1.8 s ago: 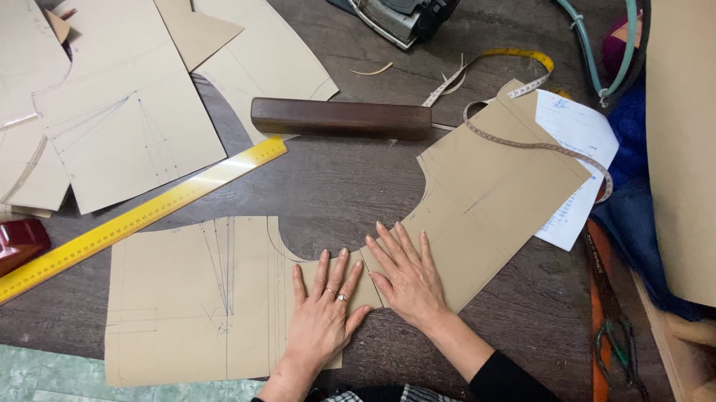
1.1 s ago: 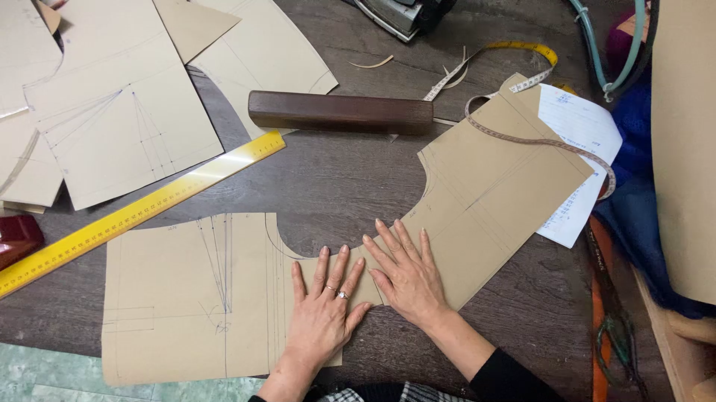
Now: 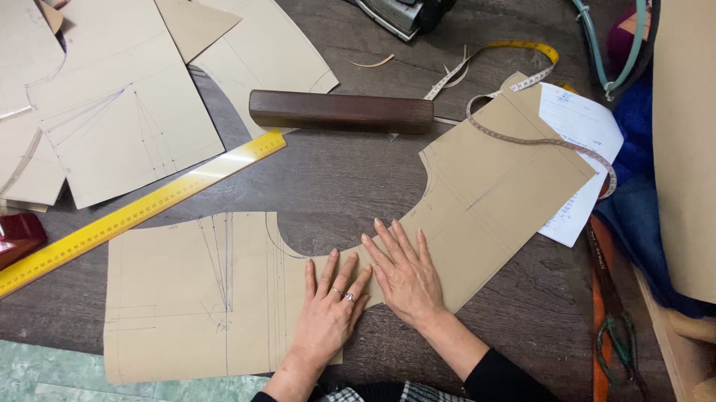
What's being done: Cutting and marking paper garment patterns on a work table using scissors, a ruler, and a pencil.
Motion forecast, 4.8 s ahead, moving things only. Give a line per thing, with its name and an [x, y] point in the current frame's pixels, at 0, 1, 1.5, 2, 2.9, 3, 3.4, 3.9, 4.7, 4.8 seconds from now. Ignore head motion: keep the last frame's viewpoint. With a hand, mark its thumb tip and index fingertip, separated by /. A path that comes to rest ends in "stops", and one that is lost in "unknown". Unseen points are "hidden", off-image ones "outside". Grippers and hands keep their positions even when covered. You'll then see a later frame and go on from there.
left hand: [368, 295]/[370, 266] [363, 302]/[374, 274] [364, 301]/[374, 274] [365, 301]/[374, 273] [365, 301]/[375, 273] [365, 301]/[374, 274] [365, 301]/[375, 274] [365, 301]/[375, 274] [353, 281]/[336, 257] [354, 277]/[343, 262]
right hand: [372, 266]/[362, 235] [379, 279]/[365, 248] [415, 237]/[408, 209] [429, 215]/[427, 185] [430, 214]/[429, 184] [430, 214]/[429, 184] [430, 214]/[429, 183] [430, 214]/[429, 184] [379, 322]/[396, 255] [378, 322]/[395, 255]

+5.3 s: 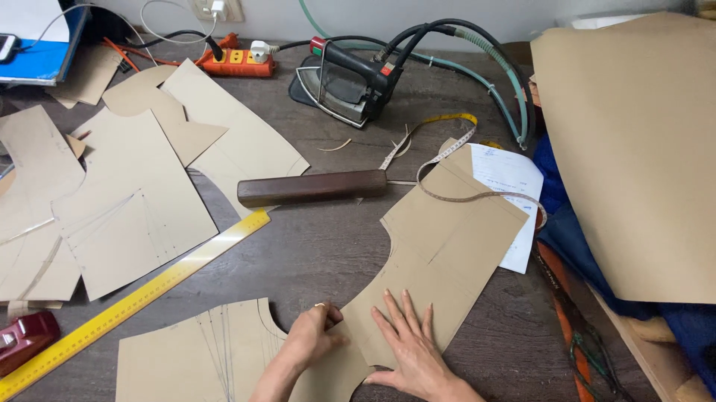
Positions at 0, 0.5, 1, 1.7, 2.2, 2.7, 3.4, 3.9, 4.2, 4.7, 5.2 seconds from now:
tan bodice pattern piece with dart lines: [218, 363] [246, 356] [339, 343] [332, 325] [340, 309] [342, 311] [333, 308] stops
brown bodice back pattern piece: [434, 256] [447, 247] [487, 268] [441, 255] [443, 251] [439, 251] stops
left hand: [344, 340]/[339, 323] [354, 302]/[350, 299] [351, 273]/[349, 253] [413, 254]/[417, 246] [374, 272]/[368, 249] [352, 286]/[342, 256] [349, 282]/[343, 253] stops
right hand: [364, 381]/[373, 309] [393, 342]/[386, 311] [556, 268]/[555, 240] [468, 273]/[453, 272] [432, 285]/[435, 288] [432, 282]/[431, 283] [432, 274]/[439, 286] stops

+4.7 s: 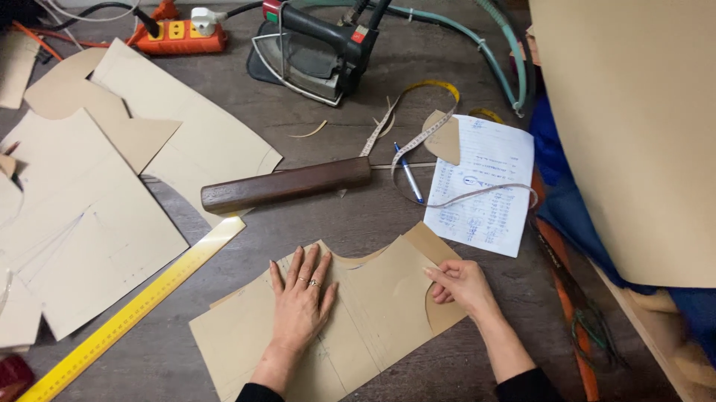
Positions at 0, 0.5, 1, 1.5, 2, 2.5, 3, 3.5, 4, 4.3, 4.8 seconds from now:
long yellow ruler: [120, 324] [120, 324] [120, 324] [120, 324] [120, 324] [131, 332] [144, 346] [143, 347] [167, 331] [265, 310] [270, 328]
left hand: [334, 287]/[327, 255] [336, 284]/[329, 254] [336, 285]/[326, 252] [324, 290]/[328, 258] [223, 280]/[206, 262] [173, 311]/[164, 300] [184, 322]/[174, 321] [184, 322]/[174, 323] [203, 314]/[196, 311] [298, 288]/[296, 279] [321, 303]/[305, 266]

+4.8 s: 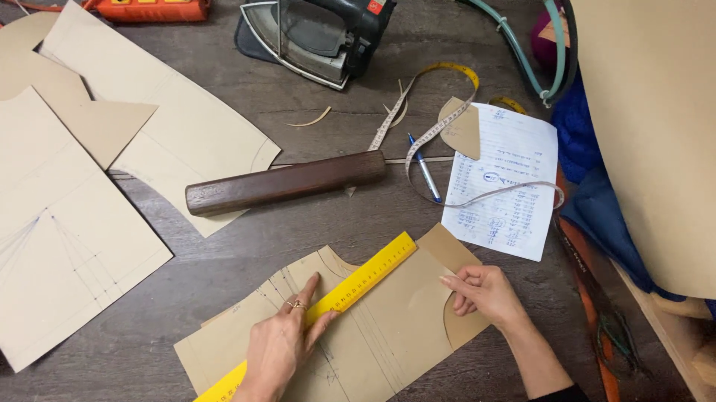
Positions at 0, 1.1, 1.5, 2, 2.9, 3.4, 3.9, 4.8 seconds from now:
long yellow ruler: [274, 347] [284, 336] [305, 322] [303, 323] [237, 316] [123, 334] [98, 361] [98, 361]
left hand: [332, 316]/[311, 274] [332, 302]/[323, 274] [349, 290]/[343, 270] [351, 289]/[344, 277] [265, 296]/[256, 283] [140, 316]/[124, 301] [190, 388]/[169, 380] outside/[186, 401]

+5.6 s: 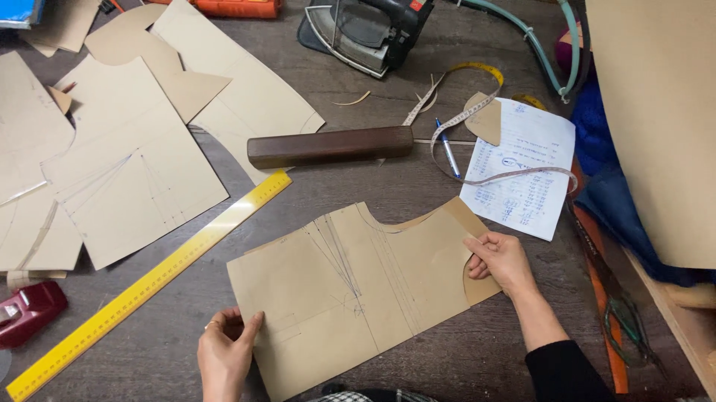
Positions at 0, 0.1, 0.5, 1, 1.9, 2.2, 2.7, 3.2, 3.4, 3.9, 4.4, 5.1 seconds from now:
tan bodice pattern piece with dart lines: [352, 290] [349, 289] [341, 274] [334, 265] [344, 266] [350, 265] [357, 264] stops
brown bodice back pattern piece: [465, 219] [464, 218] [468, 216] [465, 217] [469, 218] [472, 217] [480, 288] stops
left hand: [258, 315]/[249, 316] [260, 313]/[247, 312] [256, 288]/[240, 282] [248, 266]/[239, 268] [264, 266]/[237, 251] [261, 266]/[246, 250] [270, 265]/[249, 244] [265, 266]/[245, 244] [264, 264]/[245, 243] [265, 258]/[245, 239] stops
right hand: [464, 239]/[472, 255] [464, 239]/[472, 255] [461, 241]/[469, 255] [455, 243]/[466, 259] [463, 243]/[474, 258] [470, 243]/[477, 257] [479, 240]/[482, 257] [475, 242]/[479, 256] [475, 242]/[479, 257] [474, 240]/[480, 255] [475, 239]/[481, 254] [476, 239]/[487, 252]

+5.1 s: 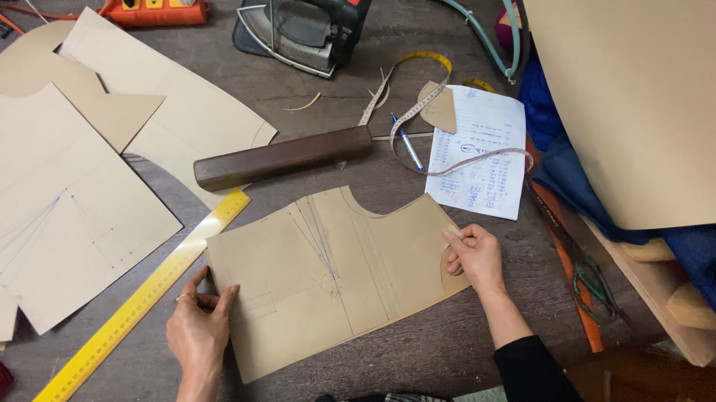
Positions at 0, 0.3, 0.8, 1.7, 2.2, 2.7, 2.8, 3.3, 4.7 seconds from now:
brown bodice back pattern piece: [453, 283] [453, 283] [450, 285] [439, 294] [443, 291] stops
long yellow ruler: [120, 319] [120, 319] [120, 319] [120, 319] [68, 338] stops
left hand: [232, 288]/[205, 272] [234, 288]/[206, 272] [233, 292]/[206, 275] [222, 290]/[199, 275] [189, 276]/[159, 251] [228, 332]/[228, 340] [226, 336]/[227, 350] [241, 350]/[235, 357] [243, 341]/[238, 351]
right hand: [445, 232]/[458, 243] [448, 232]/[456, 244] [448, 230]/[456, 242] [440, 250]/[444, 250] stops

